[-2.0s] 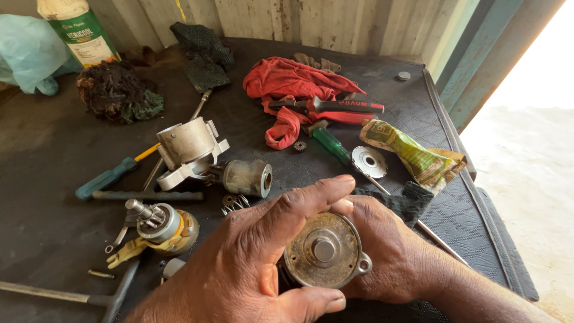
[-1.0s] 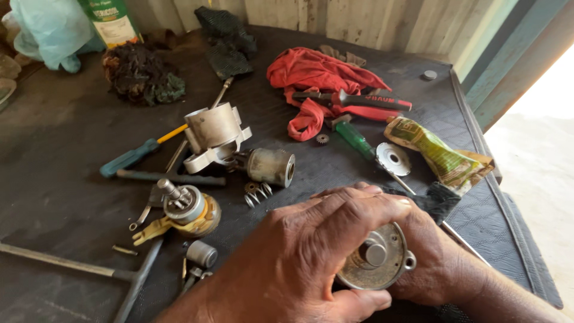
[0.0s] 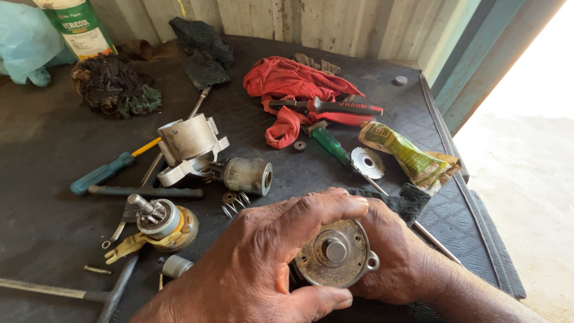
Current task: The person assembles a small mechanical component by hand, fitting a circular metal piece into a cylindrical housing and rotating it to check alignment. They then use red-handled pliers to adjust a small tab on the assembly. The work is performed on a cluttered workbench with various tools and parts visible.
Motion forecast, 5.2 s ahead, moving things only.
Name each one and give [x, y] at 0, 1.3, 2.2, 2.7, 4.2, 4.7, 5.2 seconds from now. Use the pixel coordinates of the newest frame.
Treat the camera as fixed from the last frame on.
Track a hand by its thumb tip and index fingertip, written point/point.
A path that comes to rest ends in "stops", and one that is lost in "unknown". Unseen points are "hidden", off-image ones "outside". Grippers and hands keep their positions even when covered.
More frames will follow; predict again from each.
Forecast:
cylindrical motor housing with round end cap: [332, 253] [322, 227] [305, 214] [318, 215] [319, 212] [313, 196] [321, 207]
red and black handled pliers: [327, 109] [327, 109] [327, 109] [327, 109] [327, 109] [319, 106] [338, 75]
left hand: [343, 304]/[362, 204] [334, 226]/[343, 183] [295, 180]/[318, 174] [315, 207]/[315, 153] [346, 246]/[320, 173] [338, 234]/[309, 169] [344, 243]/[320, 173]
right hand: [321, 284]/[308, 233] [312, 270]/[304, 218] [290, 260]/[301, 183] [303, 250]/[321, 170] [440, 148]/[432, 136] [327, 119]/[328, 101] [338, 83]/[350, 61]

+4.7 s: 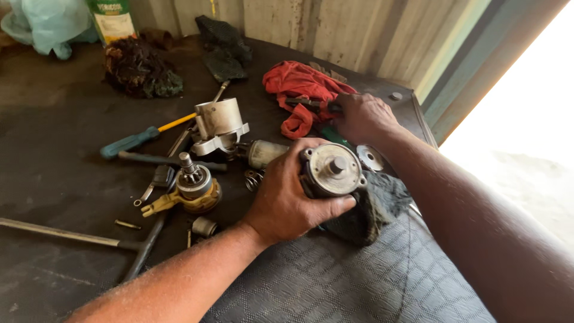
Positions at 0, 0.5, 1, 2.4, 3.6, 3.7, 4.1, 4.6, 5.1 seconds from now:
cylindrical motor housing with round end cap: [331, 171] [337, 182] [338, 182] [340, 180] [349, 194] [348, 193] [338, 176] [342, 181] [352, 201]
red and black handled pliers: [330, 107] [356, 79] [429, 286] [430, 281] [496, 218] [497, 219] [371, 295] [338, 300] [338, 300]
left hand: [350, 203]/[330, 149] [353, 213]/[339, 153] [354, 214]/[339, 155] [358, 214]/[341, 152] [361, 226]/[347, 162] [360, 225]/[346, 161] [355, 207]/[337, 150] [356, 212]/[341, 148] [355, 239]/[346, 136]
right hand: [334, 120]/[336, 105] [352, 87]/[365, 70] [430, 302]/[433, 248] [374, 281]/[386, 258] [445, 193]/[472, 177] [442, 196]/[469, 181] [368, 306]/[381, 270] [347, 232]/[391, 161] [341, 241]/[359, 160]

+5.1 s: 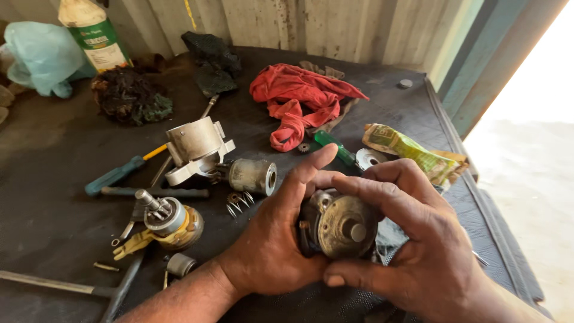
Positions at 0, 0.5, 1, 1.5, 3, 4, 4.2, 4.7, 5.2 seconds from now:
cylindrical motor housing with round end cap: [341, 226] [338, 218] [340, 219] [286, 194] [313, 257] [337, 296] [345, 311] [350, 310] [346, 307]
dark blue-grey rag: [390, 238] [390, 238] [390, 238] [378, 226] [293, 284] [360, 233] [345, 214] [364, 238] [389, 269]
metal solenoid cylinder: [251, 176] [251, 176] [251, 176] [251, 176] [251, 176] [251, 176] [251, 176] [248, 176] [307, 143]
left hand: [351, 271]/[328, 147] [349, 267]/[320, 145] [343, 261]/[338, 153] [316, 236]/[290, 152] [331, 293]/[313, 208] [341, 317]/[343, 247] outside/[349, 271] outside/[349, 271] outside/[348, 265]
right hand: [332, 277]/[343, 176] [337, 270]/[341, 177] [345, 261]/[354, 170] [363, 213]/[373, 182] [310, 317]/[307, 274] [371, 247]/[364, 222] [368, 243]/[366, 223] [265, 196]/[258, 152] [304, 158]/[310, 113]

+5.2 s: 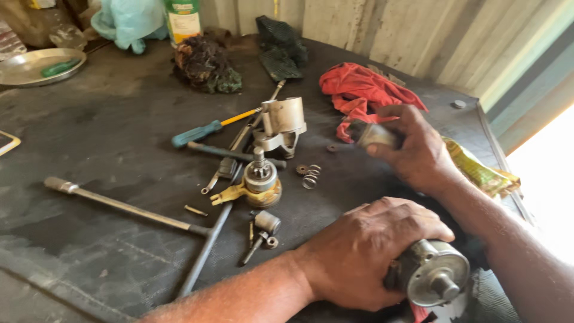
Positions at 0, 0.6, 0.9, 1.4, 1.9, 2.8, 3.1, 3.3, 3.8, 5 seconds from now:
cylindrical motor housing with round end cap: [432, 273] [435, 273] [433, 273] [434, 277] [433, 275] [435, 273] [434, 272] [434, 267] [425, 265] [381, 203]
metal solenoid cylinder: [378, 138] [371, 148] [371, 147] stops
pinion gear drive with yellow fork: [261, 181] [261, 181] [261, 181] [260, 182] [324, 107] [321, 122] stops
left hand: [416, 295]/[444, 238] [417, 294]/[441, 244] [415, 302]/[438, 242] [411, 301]/[442, 238] [415, 298]/[442, 245] [417, 306]/[442, 241] [413, 301]/[437, 242] [410, 302]/[434, 236] [408, 294]/[430, 228] [393, 227]/[389, 169]
right hand: [370, 151]/[382, 112] [358, 157]/[363, 129] [295, 163]/[288, 126] [267, 193]/[247, 164] [328, 111]/[335, 84] [285, 189]/[279, 181] [274, 196]/[269, 191] [267, 184]/[253, 177] [254, 172]/[255, 164] [433, 215]/[443, 207]

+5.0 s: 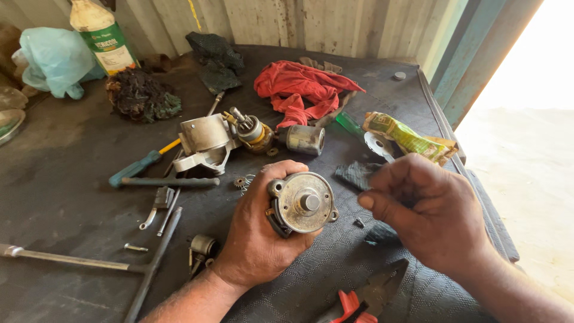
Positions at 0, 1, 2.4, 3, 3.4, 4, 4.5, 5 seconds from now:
cylindrical motor housing with round end cap: [300, 204] [300, 215] [315, 215] [312, 211] stops
left hand: [319, 224]/[299, 169] [319, 238]/[302, 173] [322, 240]/[311, 176] [327, 234]/[307, 174] stops
right hand: [362, 202]/[371, 192] [358, 214]/[360, 200] [340, 222]/[354, 207] [347, 213]/[339, 202] [342, 215]/[353, 209] [344, 210]/[346, 201] [341, 213]/[348, 199] [338, 216]/[350, 198]

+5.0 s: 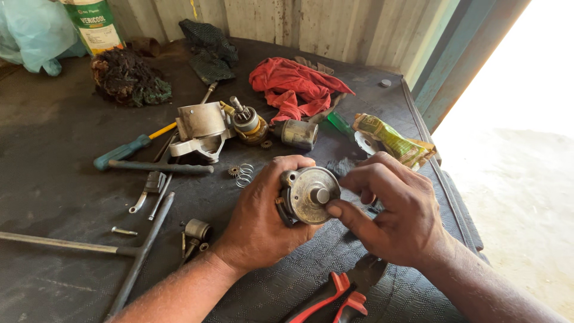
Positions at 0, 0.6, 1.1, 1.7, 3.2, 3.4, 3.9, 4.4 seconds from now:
cylindrical motor housing with round end cap: [310, 196] [310, 196] [310, 195] [311, 196] [304, 182] [302, 185] [303, 189] [303, 184]
small dark screw: hidden hidden hidden hidden [328, 177] [291, 181] [292, 190] hidden
left hand: [323, 221]/[307, 162] [321, 221]/[308, 163] [323, 220]/[308, 163] [321, 221]/[309, 164] [323, 215]/[295, 145] [321, 217]/[294, 145] [324, 221]/[300, 147] [322, 219]/[298, 149]
right hand: [334, 204]/[345, 188] [336, 199]/[347, 190] [340, 199]/[342, 189] [335, 202]/[347, 190] [340, 184]/[343, 171] [306, 185]/[307, 174] [303, 196]/[302, 187] [293, 200]/[302, 177]

